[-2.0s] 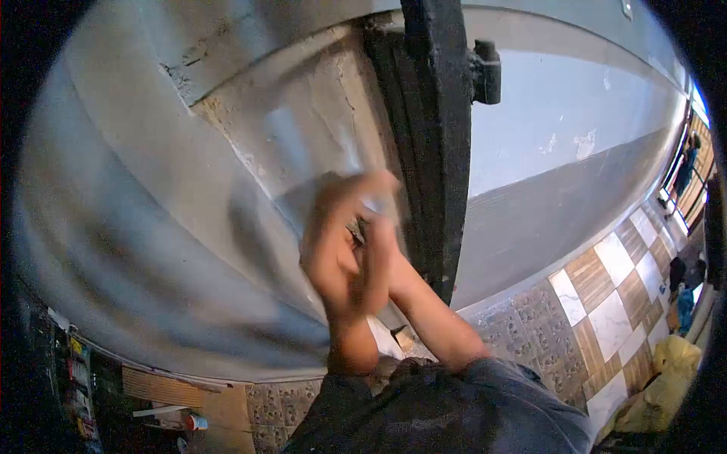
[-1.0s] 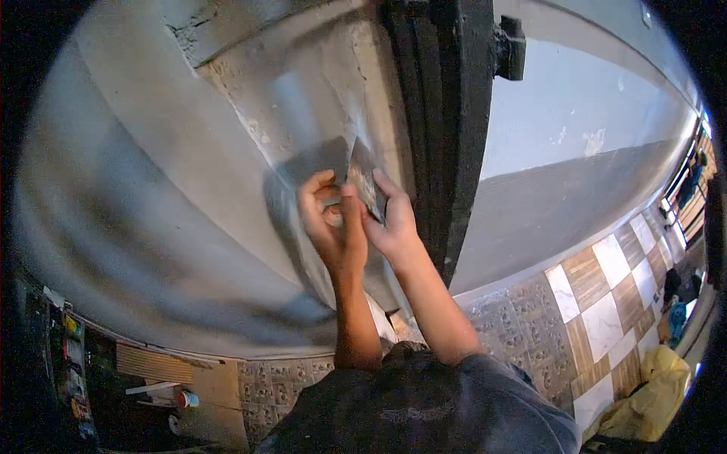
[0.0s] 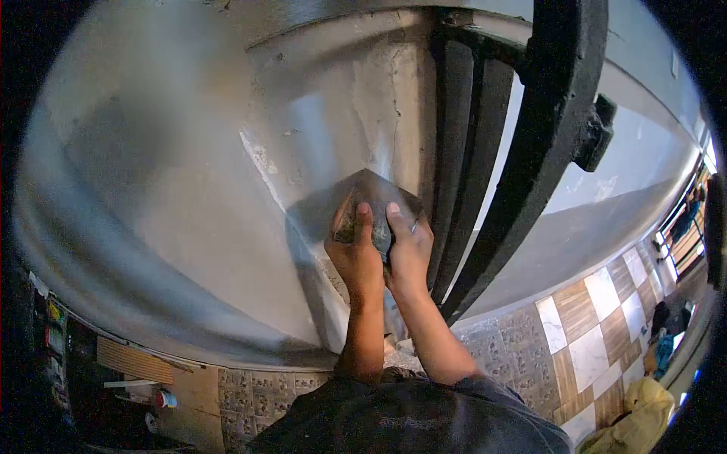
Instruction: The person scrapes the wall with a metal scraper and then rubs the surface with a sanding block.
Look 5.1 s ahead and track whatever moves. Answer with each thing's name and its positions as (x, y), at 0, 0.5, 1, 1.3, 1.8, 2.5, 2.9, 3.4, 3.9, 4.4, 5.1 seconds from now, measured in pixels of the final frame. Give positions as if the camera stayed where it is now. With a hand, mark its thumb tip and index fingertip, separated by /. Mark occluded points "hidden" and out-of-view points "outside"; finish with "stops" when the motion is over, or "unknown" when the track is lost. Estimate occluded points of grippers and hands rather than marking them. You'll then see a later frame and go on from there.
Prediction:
left hand: (366, 202)/(356, 191) (374, 200)/(362, 187) (371, 203)/(362, 188) (381, 203)/(363, 192) (372, 205)/(356, 188) (368, 205)/(359, 189) (369, 202)/(360, 193) (362, 202)/(351, 194) (360, 209)/(348, 198) (365, 212)/(352, 196) (371, 204)/(359, 198)
right hand: (394, 207)/(395, 198) (400, 202)/(402, 196) (402, 206)/(402, 197) (398, 205)/(397, 200) (389, 203)/(382, 209) (394, 201)/(383, 201) (386, 203)/(382, 207) (389, 199)/(383, 203) (388, 203)/(384, 203) (388, 202)/(381, 207) (391, 202)/(372, 200)

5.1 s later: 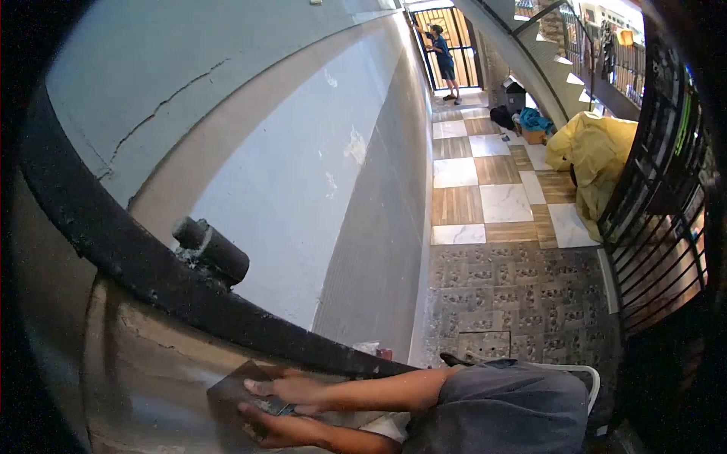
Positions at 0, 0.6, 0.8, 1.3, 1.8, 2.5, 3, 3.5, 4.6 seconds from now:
flat metal scraper: (251, 393) (237, 405) (241, 396) (238, 395) (246, 391) (244, 398) (233, 392) (231, 401) (261, 401)
left hand: (235, 405)/(232, 403) (228, 414)/(227, 412) (231, 410)/(229, 407) (233, 408)/(232, 402) (232, 400)/(224, 396) (236, 406)/(230, 402) (224, 404)/(217, 406) (223, 408)/(218, 405) (258, 409)/(258, 409)
right hand: (246, 382)/(242, 388) (235, 395)/(235, 395) (236, 387)/(232, 387) (232, 383)/(236, 371) (240, 376)/(240, 367) (239, 383)/(236, 376) (237, 380)/(236, 373) (227, 385)/(226, 382) (259, 385)/(255, 373)

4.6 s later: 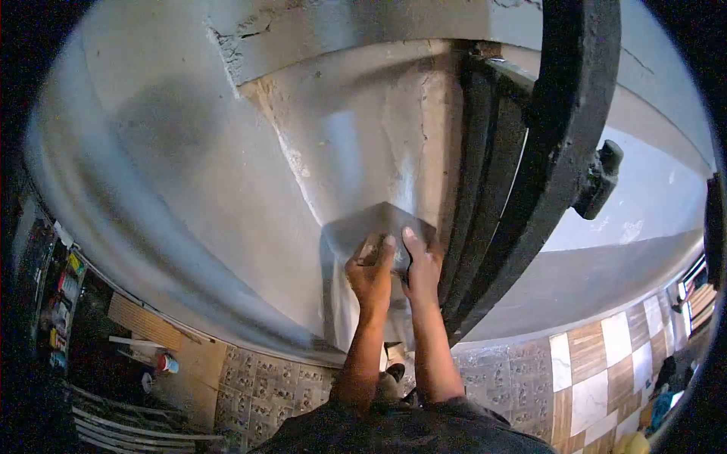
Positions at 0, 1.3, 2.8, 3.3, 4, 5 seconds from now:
flat metal scraper: (394, 235) (396, 243) (392, 241) (393, 241) (388, 232) (387, 221)
left hand: (389, 236)/(384, 234) (385, 238)/(380, 234) (382, 234)/(373, 231) (377, 234)/(374, 233) (376, 226)/(369, 223) (374, 219)/(368, 217)
right hand: (411, 229)/(417, 220) (405, 238)/(409, 232) (402, 233)/(400, 230) (403, 235)/(400, 232) (398, 228)/(395, 226) (398, 223)/(397, 219)

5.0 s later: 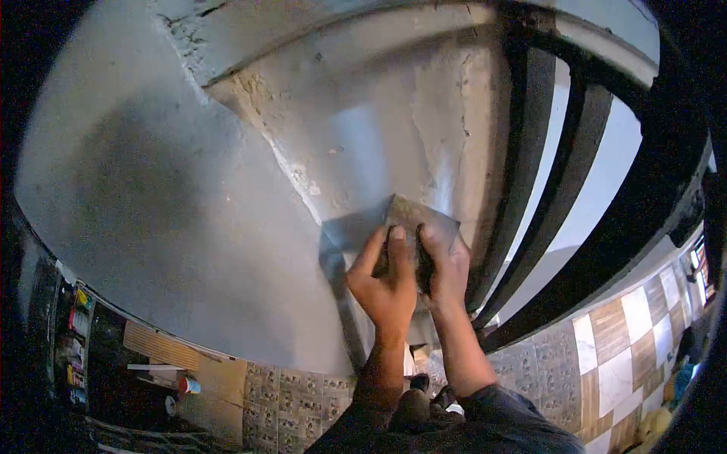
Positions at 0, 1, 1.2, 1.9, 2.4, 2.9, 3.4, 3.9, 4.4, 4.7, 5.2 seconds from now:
flat metal scraper: (417, 236) (420, 271) (428, 285) (401, 262) (391, 257) (402, 258) (425, 260) (441, 269) (439, 269) (435, 255) (434, 251)
left hand: (403, 238)/(394, 235) (418, 278)/(404, 262) (416, 288)/(400, 267) (382, 265)/(369, 248) (383, 256)/(372, 244) (394, 257)/(375, 242) (422, 278)/(421, 270) (436, 282)/(427, 270) (434, 284)/(432, 273) (433, 266)/(433, 257) (429, 258)/(426, 250)
right hand: (429, 237)/(425, 230) (425, 300)/(409, 295) (435, 309)/(418, 294) (408, 277)/(405, 283) (402, 262)/(401, 260) (421, 256)/(405, 251) (447, 260)/(432, 250) (465, 272)/(447, 266) (455, 270)/(445, 252) (444, 259)/(451, 238) (442, 252)/(448, 234)

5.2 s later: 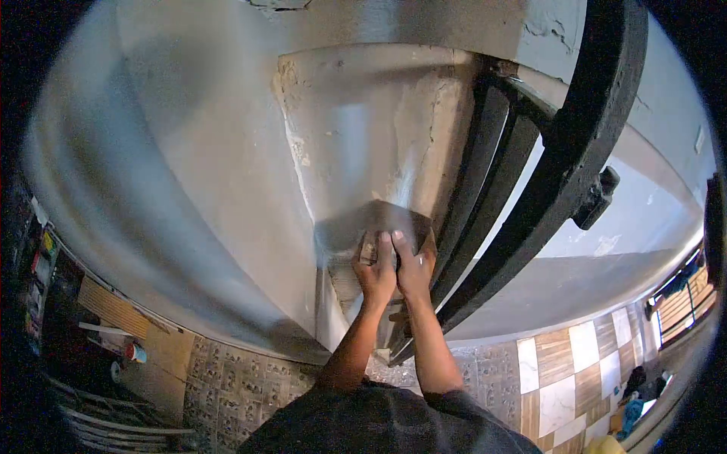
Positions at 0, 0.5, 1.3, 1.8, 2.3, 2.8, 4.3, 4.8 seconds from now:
flat metal scraper: (393, 233) (391, 233) (394, 234) (390, 227) (388, 221) (389, 225) (380, 337) (363, 348)
left hand: (388, 237)/(386, 231) (385, 237)/(384, 233) (389, 236)/(387, 230) (386, 231)/(383, 230) (382, 225)/(380, 222) (386, 217)/(383, 217) (378, 340)/(377, 334) (363, 352)/(363, 344)
right hand: (399, 234)/(406, 222) (397, 235)/(405, 223) (399, 235)/(406, 224) (396, 228)/(397, 220) (395, 223)/(393, 218) (394, 223)/(396, 215) (421, 413)/(424, 413) (381, 373)/(384, 378)

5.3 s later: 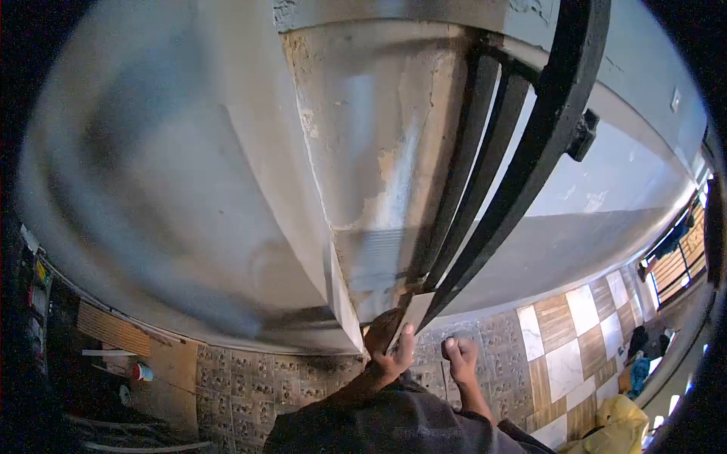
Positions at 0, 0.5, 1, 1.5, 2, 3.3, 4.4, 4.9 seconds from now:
flat metal scraper: (410, 321) (379, 316) (369, 316) (407, 296) (383, 285) (395, 191) stops
left hand: (408, 325)/(404, 318) (371, 319)/(372, 315) (371, 322)/(363, 312) (400, 302)/(393, 286) (373, 298)/(363, 284) (394, 188)/(388, 186) stops
right hand: (448, 340)/(452, 356) (436, 348)/(440, 365) (438, 320)/(439, 339) (450, 346)/(448, 362) (429, 290)/(427, 283) (399, 189)/(402, 183) (397, 183)/(395, 179) (398, 190)/(397, 185)

